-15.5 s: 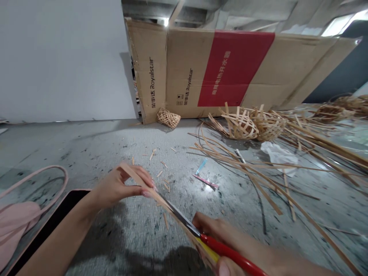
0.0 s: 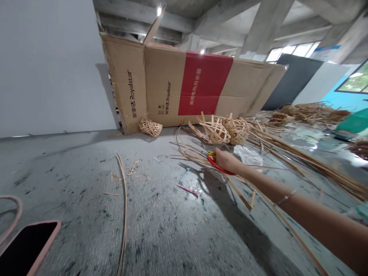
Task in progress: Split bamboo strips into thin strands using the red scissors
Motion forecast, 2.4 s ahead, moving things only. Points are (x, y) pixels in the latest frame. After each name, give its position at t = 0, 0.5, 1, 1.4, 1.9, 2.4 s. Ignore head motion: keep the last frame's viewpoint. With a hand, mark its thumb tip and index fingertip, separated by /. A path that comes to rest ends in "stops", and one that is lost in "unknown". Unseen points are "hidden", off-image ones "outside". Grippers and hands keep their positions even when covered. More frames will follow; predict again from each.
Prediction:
red and yellow scissors: (214, 159) (212, 141) (229, 144) (179, 244) (193, 226) (193, 240)
wide pale bamboo strip: hidden (199, 136) (214, 168) (161, 221) (145, 228) (166, 232)
right hand: (210, 160)/(211, 156) (207, 142)/(207, 139) (209, 160)/(215, 157) outside/(179, 256) (179, 238)/(180, 247) outside/(188, 258)

